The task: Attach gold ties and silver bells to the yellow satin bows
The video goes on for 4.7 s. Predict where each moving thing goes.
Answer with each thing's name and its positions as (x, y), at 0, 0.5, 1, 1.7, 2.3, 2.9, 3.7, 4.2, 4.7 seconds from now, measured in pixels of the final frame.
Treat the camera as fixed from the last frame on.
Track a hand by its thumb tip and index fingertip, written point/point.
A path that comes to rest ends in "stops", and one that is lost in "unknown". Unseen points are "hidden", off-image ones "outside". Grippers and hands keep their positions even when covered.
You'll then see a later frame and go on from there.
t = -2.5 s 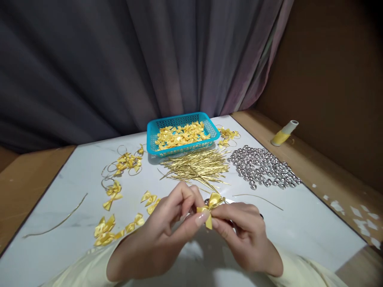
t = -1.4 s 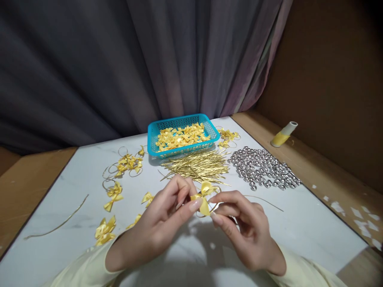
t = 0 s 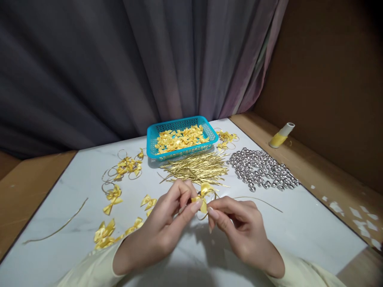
yellow satin bow with gold tie and silver bell: (202, 198) (205, 201) (206, 202) (208, 210) (208, 210) (208, 210) (210, 212) (210, 212) (211, 208)
left hand: (197, 201)/(184, 212) (199, 201)/(184, 211) (198, 202)/(182, 210) (199, 212)/(182, 224) (199, 211)/(182, 224) (202, 210)/(183, 221) (198, 216)/(188, 232) (199, 215)/(187, 228) (203, 209)/(187, 218)
right hand: (214, 212)/(208, 222) (215, 213)/(211, 224) stops

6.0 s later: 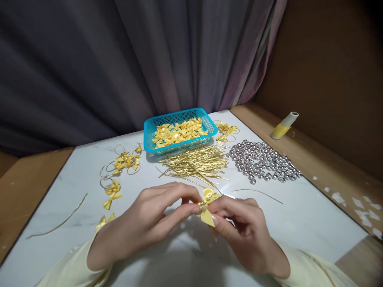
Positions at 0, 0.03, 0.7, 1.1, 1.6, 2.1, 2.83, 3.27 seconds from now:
yellow satin bow with gold tie and silver bell: (206, 206) (207, 206) (206, 205) (206, 205) (201, 205) (201, 205) (193, 214) (193, 217)
left hand: (192, 206)/(200, 202) (192, 205)/(200, 203) (192, 203)/(201, 203) (191, 206)/(200, 204) (197, 202)/(192, 221) (196, 209)/(201, 222) (189, 216)/(180, 240) (188, 219)/(182, 235)
right hand: (211, 218)/(209, 227) (211, 218)/(209, 227) (211, 220)/(213, 230) (211, 219)/(210, 227) (211, 216)/(201, 220) (210, 218)/(199, 225) (210, 212)/(199, 200) (203, 221)/(190, 211)

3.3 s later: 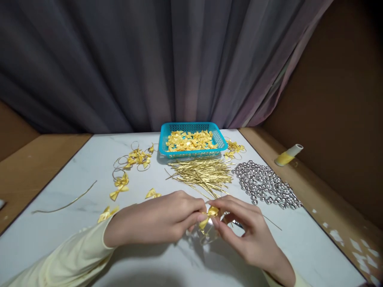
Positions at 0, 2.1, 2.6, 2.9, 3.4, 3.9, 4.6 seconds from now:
yellow satin bow with gold tie and silver bell: (209, 216) hidden hidden (187, 155) (185, 163) (187, 167) (189, 178)

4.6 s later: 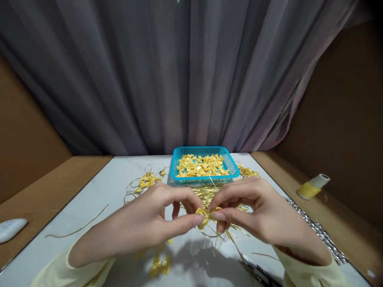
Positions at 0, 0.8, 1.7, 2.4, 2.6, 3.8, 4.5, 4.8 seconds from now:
yellow satin bow with gold tie and silver bell: (206, 215) (206, 216) (206, 217) (208, 212) (208, 212) (207, 209) (210, 207) (214, 219)
left hand: (201, 220)/(204, 220) (209, 221)/(208, 235) (208, 221)/(209, 239) (206, 215)/(204, 232) (206, 213)/(204, 230) (207, 208)/(206, 226) (202, 213)/(201, 228) (207, 222)/(200, 240)
right hand: (215, 214)/(209, 220) (215, 216)/(213, 221) (215, 219)/(212, 224) (214, 220)/(209, 218) (214, 216)/(209, 218) (221, 208)/(214, 210) (251, 220)/(243, 190) (244, 223)/(230, 212)

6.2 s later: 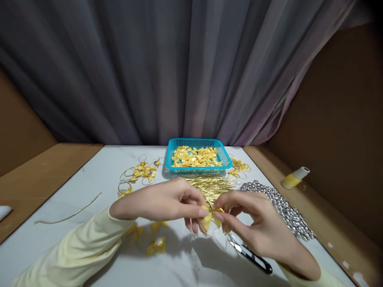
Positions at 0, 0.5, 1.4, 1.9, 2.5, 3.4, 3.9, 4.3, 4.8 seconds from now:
yellow satin bow with gold tie and silver bell: (211, 215) (210, 217) (212, 209) (218, 209) (226, 205) (219, 229) (219, 232) (218, 233) (217, 229)
left hand: (211, 215)/(208, 229) (211, 217)/(209, 231) (209, 208)/(205, 225) (217, 207)/(212, 221) (223, 208)/(225, 216) (219, 229)/(218, 243) (220, 233)/(221, 247) (222, 235)/(221, 245) (218, 230)/(217, 242)
right hand: (219, 214)/(215, 216) (219, 215)/(212, 219) (264, 225)/(253, 193) (231, 228)/(229, 247) (241, 222)/(240, 237) (232, 236)/(223, 233) (230, 235)/(219, 232) (228, 232)/(220, 234) (227, 230)/(218, 231)

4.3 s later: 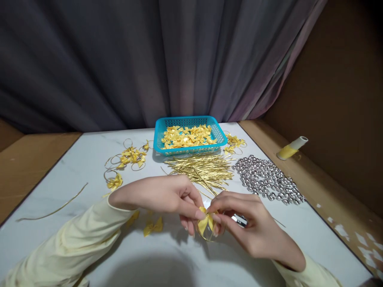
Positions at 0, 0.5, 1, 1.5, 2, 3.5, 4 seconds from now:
yellow satin bow with gold tie and silver bell: (206, 218) (206, 213) (207, 213) (207, 213) (209, 212) (210, 211) (212, 197)
left hand: (210, 221)/(209, 231) (206, 215)/(205, 227) (208, 213)/(206, 227) (209, 211)/(212, 224) (209, 210)/(213, 222) (208, 209)/(210, 223) (202, 201)/(198, 218)
right hand: (218, 216)/(208, 220) (217, 213)/(207, 215) (216, 213)/(208, 214) (218, 213)/(210, 214) (219, 213)/(211, 213) (219, 210)/(211, 211) (272, 217)/(257, 192)

